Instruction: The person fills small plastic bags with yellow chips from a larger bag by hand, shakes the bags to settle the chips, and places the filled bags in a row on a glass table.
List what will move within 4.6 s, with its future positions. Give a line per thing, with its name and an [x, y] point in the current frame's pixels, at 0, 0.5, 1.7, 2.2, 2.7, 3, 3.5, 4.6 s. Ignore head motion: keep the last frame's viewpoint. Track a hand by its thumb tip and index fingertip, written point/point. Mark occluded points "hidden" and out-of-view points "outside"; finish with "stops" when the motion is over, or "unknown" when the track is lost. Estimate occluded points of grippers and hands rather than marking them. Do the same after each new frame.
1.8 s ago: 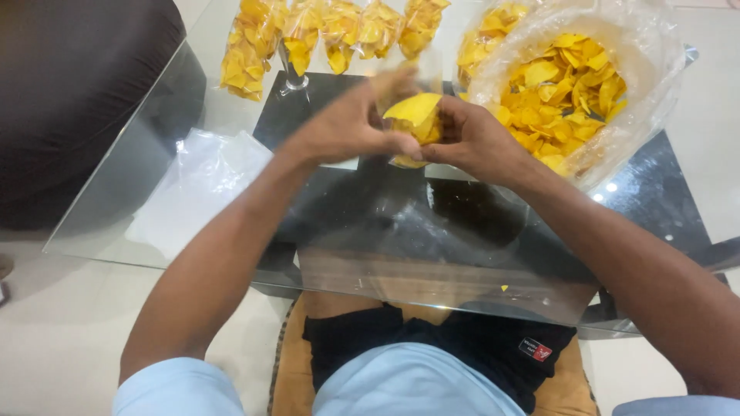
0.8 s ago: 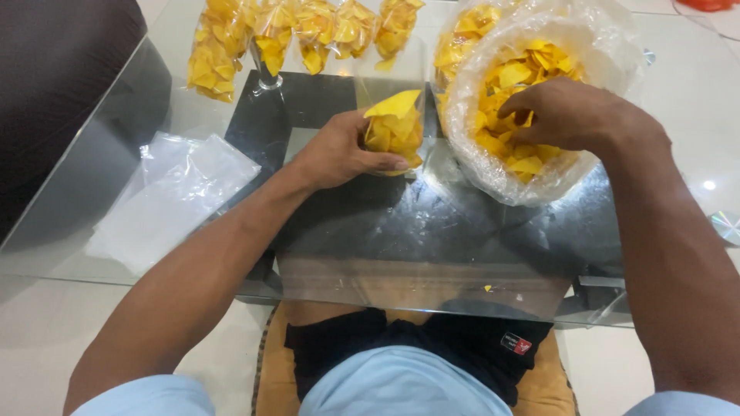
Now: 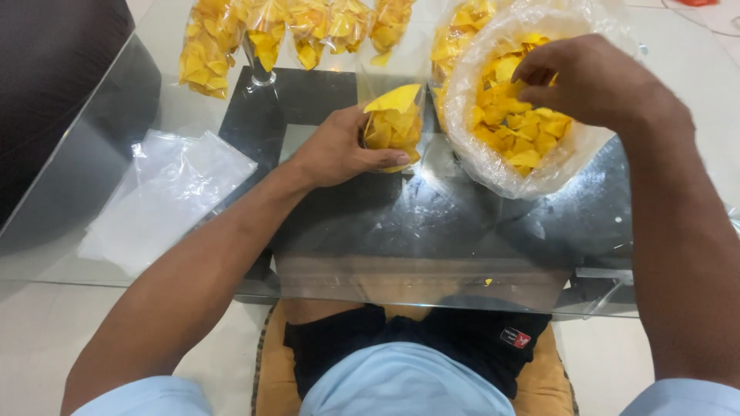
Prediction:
handful of yellow chips: [534, 79] [407, 8] [410, 98] [398, 109] stops
handful of yellow chips: hidden hidden hidden hidden hidden hidden [507, 102] [388, 48]
right hand: [521, 97]/[521, 79] [424, 21]/[426, 2] [407, 71]/[397, 71] [418, 81]/[404, 79] [502, 70]/[496, 62] [501, 111]/[485, 93] [519, 91]/[506, 99] [410, 36]/[404, 17]

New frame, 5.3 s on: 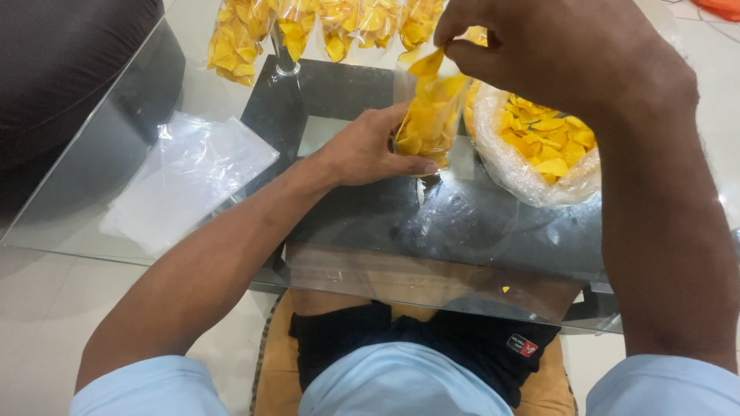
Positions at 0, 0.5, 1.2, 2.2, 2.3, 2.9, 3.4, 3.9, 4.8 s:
handful of yellow chips: [434, 72] [438, 69] [424, 84] hidden hidden hidden hidden hidden hidden
left hand: [434, 169]/[434, 128] [432, 169]/[438, 127] [432, 168]/[437, 129] [433, 169]/[437, 134] [433, 170]/[437, 132] [440, 161]/[438, 133] [440, 162]/[429, 139] [438, 145]/[432, 112] [445, 150]/[439, 111]
right hand: [460, 51]/[451, 41] [470, 53]/[464, 39] [453, 43]/[454, 46] [419, 108]/[430, 105] [417, 111]/[422, 108] [426, 77]/[419, 71] [453, 98]/[422, 89] [432, 99]/[433, 95] [434, 99]/[416, 84]

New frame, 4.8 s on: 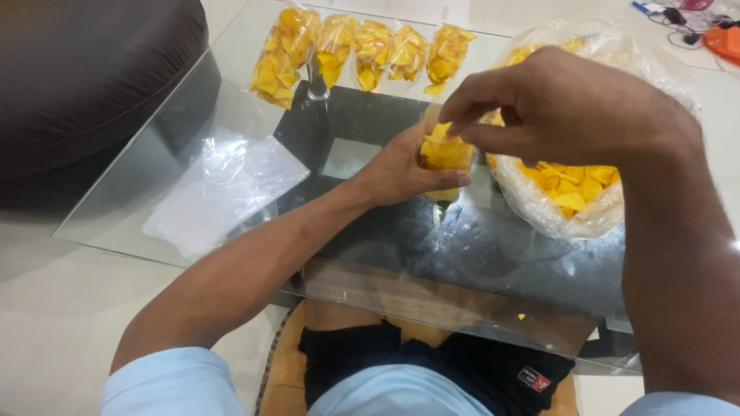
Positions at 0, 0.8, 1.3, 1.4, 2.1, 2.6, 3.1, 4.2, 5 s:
handful of yellow chips: hidden hidden hidden hidden hidden hidden hidden [578, 130] [461, 88]
left hand: [468, 179]/[462, 144] [467, 188]/[467, 136] [465, 189]/[463, 158] [464, 186]/[460, 159] [462, 179]/[456, 162] [460, 193]/[459, 160] [458, 196]/[458, 162] stops
right hand: [462, 134]/[445, 119] [472, 137]/[454, 117] [473, 151]/[453, 140] [475, 150]/[453, 137] [464, 154]/[453, 143] [477, 140]/[454, 129] [566, 61]/[570, 63] [576, 131]/[572, 117] [474, 95]/[454, 74]

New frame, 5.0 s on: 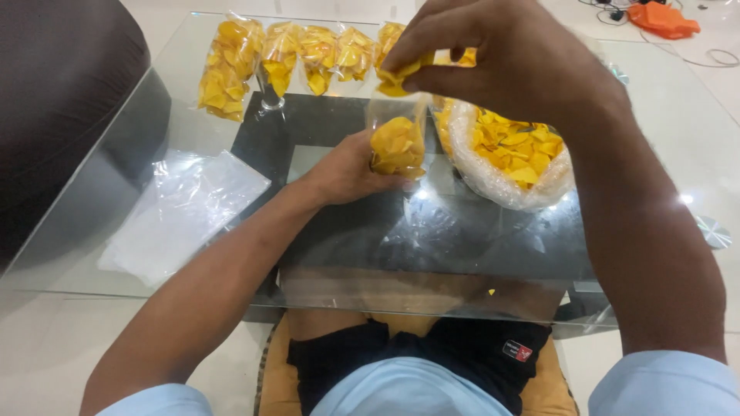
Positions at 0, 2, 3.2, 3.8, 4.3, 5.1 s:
small clear bag of yellow chips: [397, 143] [393, 132] [393, 130] [395, 133] [393, 128] [396, 135]
handful of yellow chips: [398, 77] [392, 113] [391, 113] [393, 111] hidden hidden
handful of yellow chips: hidden hidden [514, 112] [409, 49] [389, 106] hidden
right hand: [411, 83]/[389, 65] [481, 70]/[487, 65] [514, 116]/[512, 111] [418, 64]/[401, 38] [401, 98]/[379, 80] [393, 137]/[384, 118]

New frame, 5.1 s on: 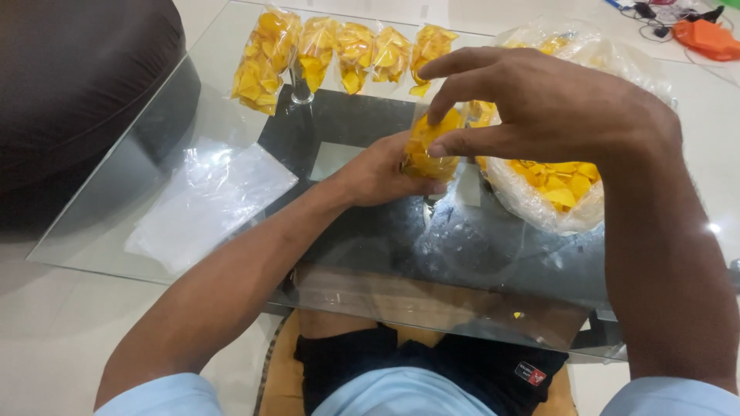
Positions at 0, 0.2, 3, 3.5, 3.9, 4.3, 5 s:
small clear bag of yellow chips: [434, 146] [431, 141] [312, 78] stops
empty clear plastic bag: hidden hidden [243, 186] [369, 154] [478, 160] hidden hidden
left hand: [442, 187]/[445, 156] [441, 182]/[441, 150] [252, 201]/[238, 168] [370, 214]/[372, 158] [482, 218]/[491, 121] [481, 75]/[460, 5] [508, 93]/[469, 42]
right hand: [435, 150]/[425, 128] [436, 145]/[424, 121] [555, 146]/[543, 102] [475, 180]/[418, 151] [524, 118]/[491, 76] [530, 140]/[465, 77] [555, 111]/[484, 54]

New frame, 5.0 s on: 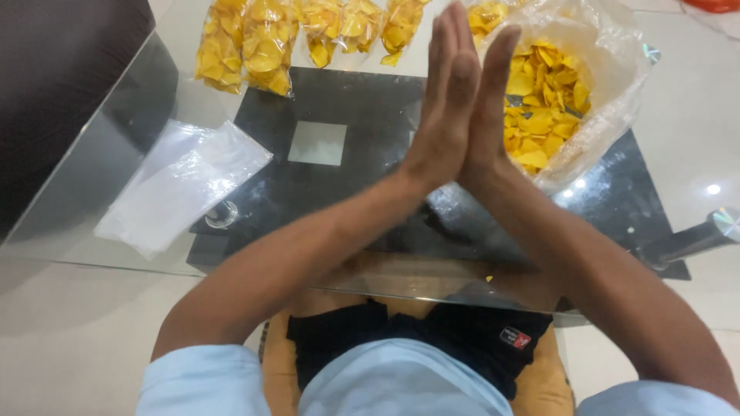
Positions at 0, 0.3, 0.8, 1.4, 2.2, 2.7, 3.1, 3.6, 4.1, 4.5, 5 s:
empty clear plastic bag: hidden hidden hidden [390, 172] [475, 84] [473, 91] [461, 84] [453, 79] [436, 95] [432, 104] [431, 87]
left hand: [461, 48]/outside [442, 44]/outside [381, 21]/outside [399, 41]/outside [469, 154]/[461, 36] [435, 122]/[461, 38] [424, 116]/[439, 31] [424, 109]/[435, 28] [438, 121]/[461, 30] [437, 135]/[461, 38] [405, 83]/[440, 14]
right hand: [497, 58]/[438, 9] [493, 56]/[434, 10] [478, 77]/[384, 40] [432, 81]/[406, 66] [487, 75]/[481, 35] [485, 99]/[484, 55] [498, 51]/[508, 58] [512, 39]/[494, 60] [502, 136]/[452, 92] [496, 166]/[455, 66] [484, 81]/[454, 86]

